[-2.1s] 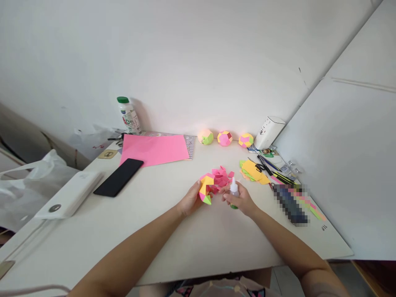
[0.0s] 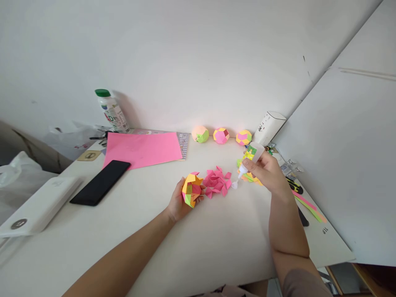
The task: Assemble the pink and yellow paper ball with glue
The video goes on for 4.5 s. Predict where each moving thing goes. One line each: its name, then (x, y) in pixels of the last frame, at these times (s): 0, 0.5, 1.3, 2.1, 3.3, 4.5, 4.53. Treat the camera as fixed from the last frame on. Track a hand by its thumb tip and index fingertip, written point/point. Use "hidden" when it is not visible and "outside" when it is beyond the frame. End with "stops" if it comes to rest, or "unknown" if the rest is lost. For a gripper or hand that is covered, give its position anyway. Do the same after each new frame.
partly assembled pink, yellow and green paper ball: (193, 189) (193, 190) (193, 189) (194, 190) (215, 209) stops
small glue bottle with yellow-green label: (251, 158) (249, 159) (253, 158) (257, 154) (194, 196) (197, 198) (197, 198)
left hand: (186, 177)/(201, 181) (186, 177)/(201, 182) (186, 177)/(201, 182) (187, 177)/(203, 183) (196, 186)/(200, 193) (203, 193)/(204, 199) (203, 193)/(204, 199)
right hand: (243, 161)/(246, 160) (242, 162)/(244, 160) (247, 157)/(248, 159) (258, 149)/(248, 152) (202, 185)/(197, 185) (207, 183)/(203, 187) (207, 183)/(203, 187)

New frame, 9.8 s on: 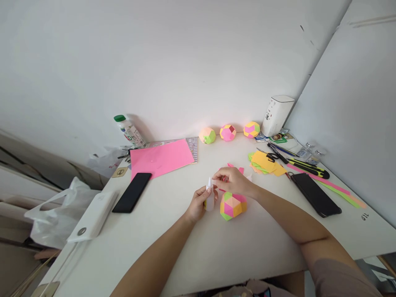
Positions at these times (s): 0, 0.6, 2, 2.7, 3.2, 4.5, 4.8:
left hand: (211, 188)/(217, 196) (214, 191)/(213, 192) (215, 192)/(214, 193) (213, 191)/(215, 196) (210, 189)/(213, 197) (216, 197)/(213, 194) (214, 194)/(211, 195)

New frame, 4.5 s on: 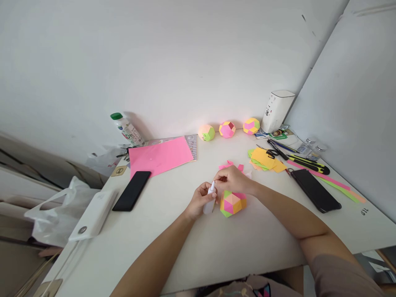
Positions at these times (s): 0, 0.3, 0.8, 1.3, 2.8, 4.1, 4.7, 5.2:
left hand: (216, 194)/(212, 191) (213, 191)/(211, 192) (215, 190)/(211, 191) (218, 193)/(214, 192) (213, 189)/(215, 192) (213, 187)/(214, 189) (214, 188)/(215, 190) (207, 184)/(213, 188)

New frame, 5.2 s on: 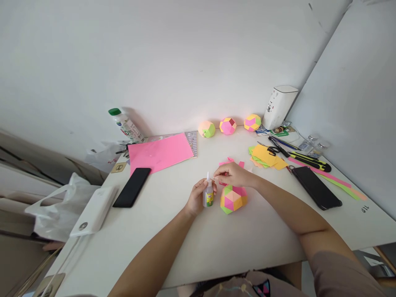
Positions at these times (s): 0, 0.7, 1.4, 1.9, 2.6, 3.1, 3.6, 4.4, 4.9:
right hand: (217, 178)/(215, 182) (217, 180)/(218, 186) (218, 179)/(215, 181) (217, 180)/(216, 183) (222, 176)/(221, 178) (221, 173)/(220, 176) (215, 180)/(214, 181) (217, 182)/(216, 184) (218, 185)/(219, 187)

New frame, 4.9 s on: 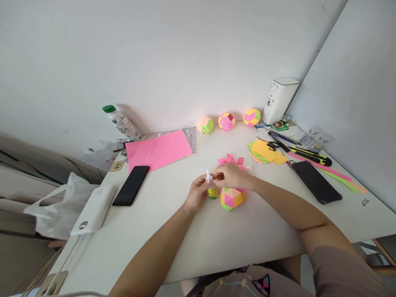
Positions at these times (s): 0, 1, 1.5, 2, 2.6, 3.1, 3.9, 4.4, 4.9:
small glue bottle with yellow-green label: (212, 186) (212, 191) (211, 192) (206, 196) stops
left hand: (210, 179)/(213, 176) (216, 186)/(215, 182) (216, 186)/(215, 182) (210, 179)/(210, 184) (213, 181)/(211, 186) (213, 180)/(211, 186) (212, 180)/(212, 185) (212, 180)/(210, 185) (209, 175)/(210, 185)
right hand: (217, 182)/(218, 184) (219, 174)/(219, 176) (219, 172)/(217, 175) (218, 173)/(217, 175) (217, 179)/(216, 181) (218, 176)/(215, 178) (214, 170)/(226, 177) (207, 159)/(210, 164) (212, 157)/(215, 163)

